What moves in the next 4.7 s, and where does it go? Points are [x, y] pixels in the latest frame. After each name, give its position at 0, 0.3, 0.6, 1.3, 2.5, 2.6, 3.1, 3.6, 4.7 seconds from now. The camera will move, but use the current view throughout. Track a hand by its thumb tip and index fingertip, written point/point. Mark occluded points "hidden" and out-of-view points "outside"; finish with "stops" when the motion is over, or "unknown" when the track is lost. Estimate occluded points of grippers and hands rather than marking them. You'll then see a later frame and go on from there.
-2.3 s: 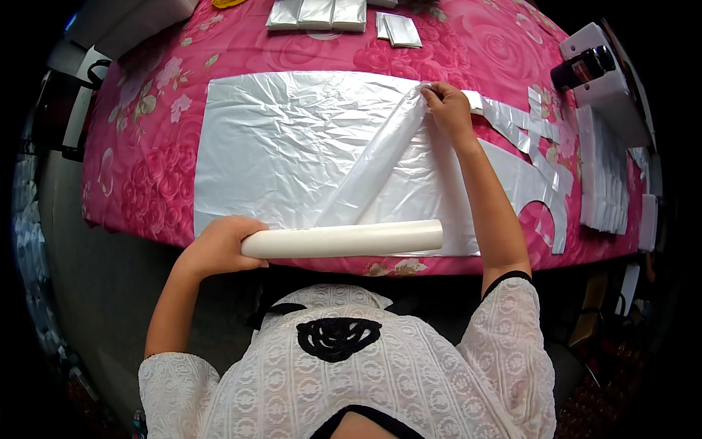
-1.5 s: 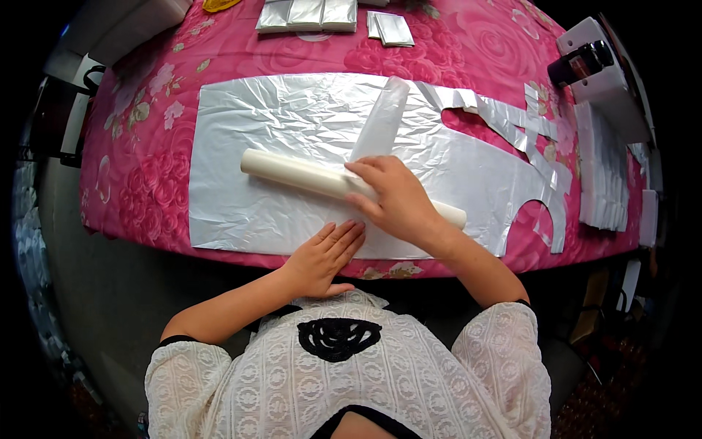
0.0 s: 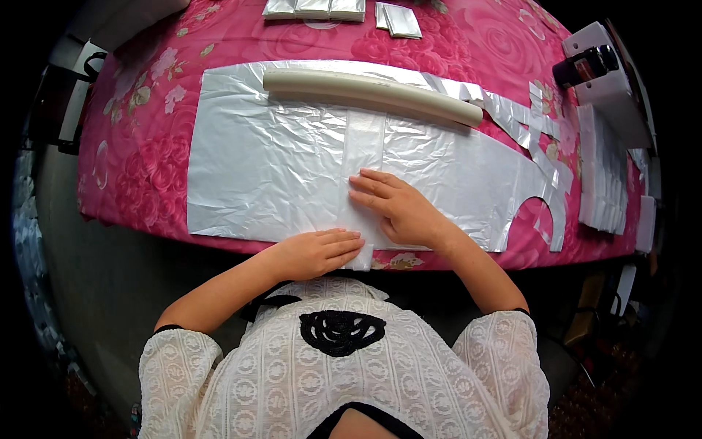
translucent plastic apron: [360, 184] [361, 190] [365, 163] [365, 155] [362, 168] [361, 169] [366, 168] [368, 169] [406, 25]
left hand: [337, 265]/[360, 251] [339, 244]/[360, 215] [349, 193]/[345, 168] [357, 210]/[360, 170] [346, 180]/[325, 144] [343, 180]/[324, 143] [389, 214]/[365, 146] [367, 222]/[350, 165] [297, 245]/[297, 223]
right hand: [386, 213]/[353, 193] [378, 226]/[364, 208] [379, 187]/[378, 189] [376, 183]/[376, 152] [378, 172]/[381, 185] [377, 171]/[382, 186] [375, 180]/[386, 187] [375, 175]/[385, 148] [421, 24]/[432, 22]

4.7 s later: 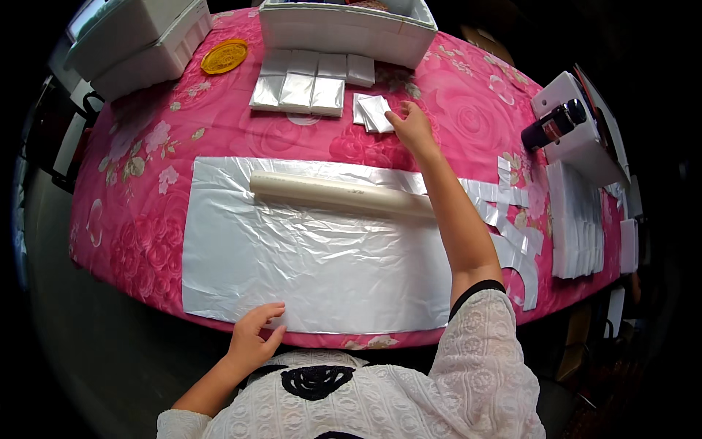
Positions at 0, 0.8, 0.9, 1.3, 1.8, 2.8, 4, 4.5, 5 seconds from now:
white plastic pipe: [349, 195] [349, 195] [349, 195] [349, 195] [349, 195] [517, 264] [393, 273] stops
translucent plastic apron: [327, 246] [327, 246] [327, 246] [327, 246] [327, 246] [327, 246] [368, 244] [387, 253] [320, 241]
left hand: [283, 329]/[282, 311] [293, 308]/[297, 288] [291, 305]/[294, 285] [275, 291]/[280, 268] [274, 290]/[279, 267] [302, 302]/[308, 278] [397, 298]/[402, 254] [417, 304]/[413, 273] [243, 267]/[245, 268]
right hand: [391, 111]/[401, 107] [451, 188]/[449, 174] [453, 187]/[450, 174] [515, 185]/[514, 178] [536, 187]/[537, 182] [496, 293]/[516, 272] [519, 263]/[524, 256] [442, 292]/[449, 285] [378, 350]/[398, 340]

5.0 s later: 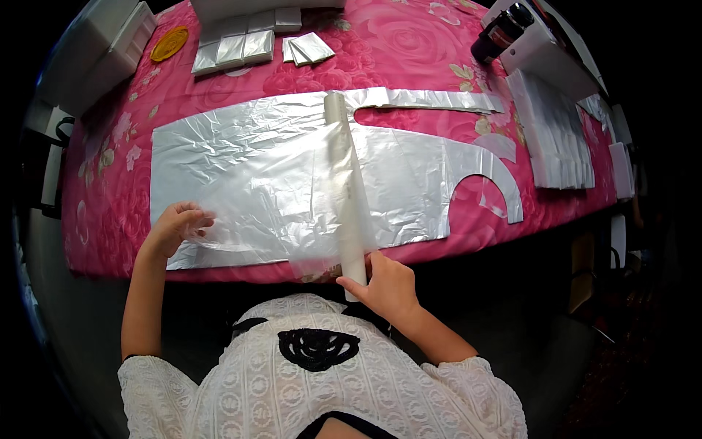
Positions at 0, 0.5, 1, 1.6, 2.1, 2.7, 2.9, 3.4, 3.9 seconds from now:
white plastic pipe: [346, 192] [347, 195] [355, 195] [353, 191] [353, 191] [353, 191] [353, 191] [351, 192] [326, 201]
translucent plastic apron: [285, 187] [269, 184] [276, 184] [276, 181] [277, 179] [265, 175] [257, 179] [265, 183] [246, 183]
left hand: [201, 213]/[204, 214] [188, 192]/[191, 173] [339, 228]/[337, 187] unknown
right hand: [343, 279]/[366, 267] [351, 279]/[362, 275] [357, 280]/[366, 277] [342, 110]/[340, 125] [507, 81]/[492, 70] [238, 211]/[228, 131] [237, 227]/[223, 163] [340, 224]/[337, 166] [307, 240]/[293, 198]

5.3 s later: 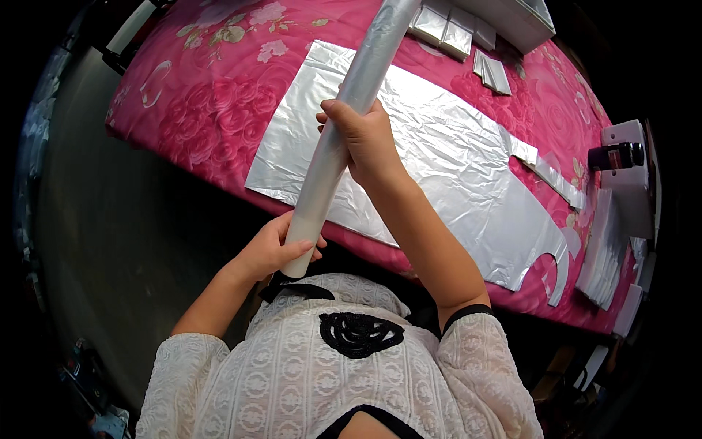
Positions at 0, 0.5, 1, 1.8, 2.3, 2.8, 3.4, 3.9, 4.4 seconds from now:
white plastic pipe: [347, 116] [389, 161] [401, 162] [365, 219] [352, 227] [382, 217] [413, 200] [488, 186] [428, 216]
translucent plastic apron: [353, 101] [410, 135] [422, 143] [394, 204] [440, 172] [436, 170] [447, 170] [428, 185] [423, 180]
left hand: [309, 249]/[316, 224] [370, 263]/[368, 249] [368, 217]/[372, 223] [331, 263]/[331, 263] [297, 289]/[301, 272] [329, 221]/[349, 196] [382, 277]/[408, 235] [384, 287]/[411, 247] [384, 267]/[408, 247]
right hand: [323, 102]/[337, 88] [392, 143]/[383, 124] [385, 171]/[387, 145] [451, 149]/[445, 154] [507, 141]/[505, 143] [493, 133]/[489, 133] [481, 130]/[485, 122] [494, 213]/[505, 191] [447, 232]/[447, 206]

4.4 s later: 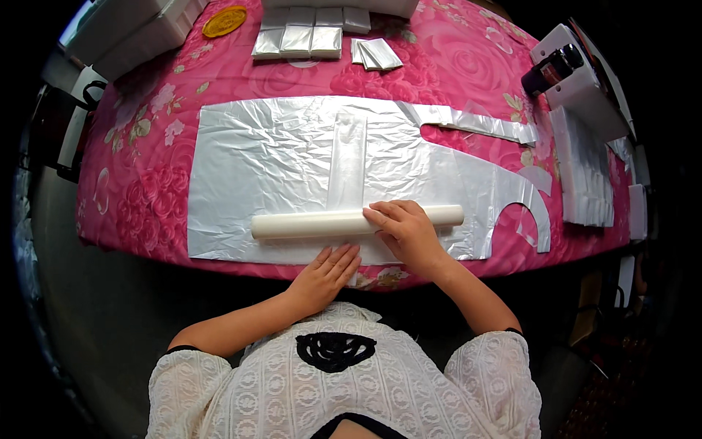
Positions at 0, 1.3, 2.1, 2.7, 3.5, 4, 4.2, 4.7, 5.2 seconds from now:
white plastic pipe: [360, 222] [354, 125] stops
translucent plastic apron: [347, 189] [349, 197] [348, 179] [348, 207] [345, 195] [350, 225] [350, 225] [350, 203] [350, 204]
left hand: [341, 284]/[355, 257] [331, 230]/[338, 204] [342, 230]/[344, 197] [335, 262]/[344, 239] [334, 214]/[315, 173] [331, 250]/[344, 234] [333, 250]/[344, 235] [336, 211]/[322, 177] [366, 233]/[353, 180]
right hand: [384, 231]/[369, 207] [360, 215]/[358, 212] [358, 210]/[352, 178] [365, 228]/[351, 221] [354, 206]/[363, 214] [368, 242]/[363, 236] [369, 241]/[362, 233] [363, 209]/[367, 213] [360, 208]/[366, 214]

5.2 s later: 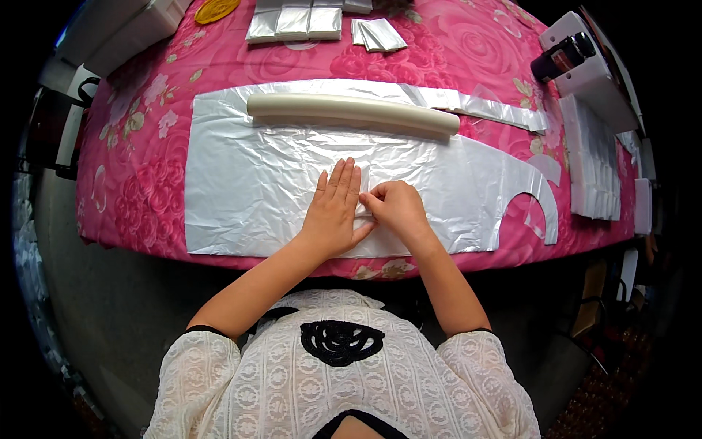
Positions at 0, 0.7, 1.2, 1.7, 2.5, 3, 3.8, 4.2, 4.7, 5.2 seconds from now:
white plastic pipe: [355, 110] [355, 110] [355, 110] [355, 110] [371, 178] [401, 189] [398, 188] [400, 187] [409, 191] [413, 189]
translucent plastic apron: [351, 193] [347, 189] [305, 283] [392, 37] [400, 36] stops
translucent plastic apron: [316, 171] [316, 171] [316, 171] [316, 171] [316, 171] [316, 171] [395, 181] [402, 182] [354, 181] [320, 179]
left hand: [369, 222]/[355, 167] [308, 270]/[317, 266] [300, 294]/[301, 285] [295, 276]/[299, 261] [379, 244]/[375, 189] [409, 257]/[414, 211] [408, 255]/[413, 212] [409, 256]/[416, 212] [349, 214]/[351, 214] [284, 214]/[291, 204]
right hand: [362, 197]/[369, 202] [316, 206]/[321, 164] [310, 271]/[304, 264] [399, 34]/[405, 37] [388, 229]/[388, 200] [530, 186]/[537, 175] [538, 195]/[540, 195] [538, 190]/[544, 189] [364, 299]/[361, 270] [393, 275]/[407, 254]

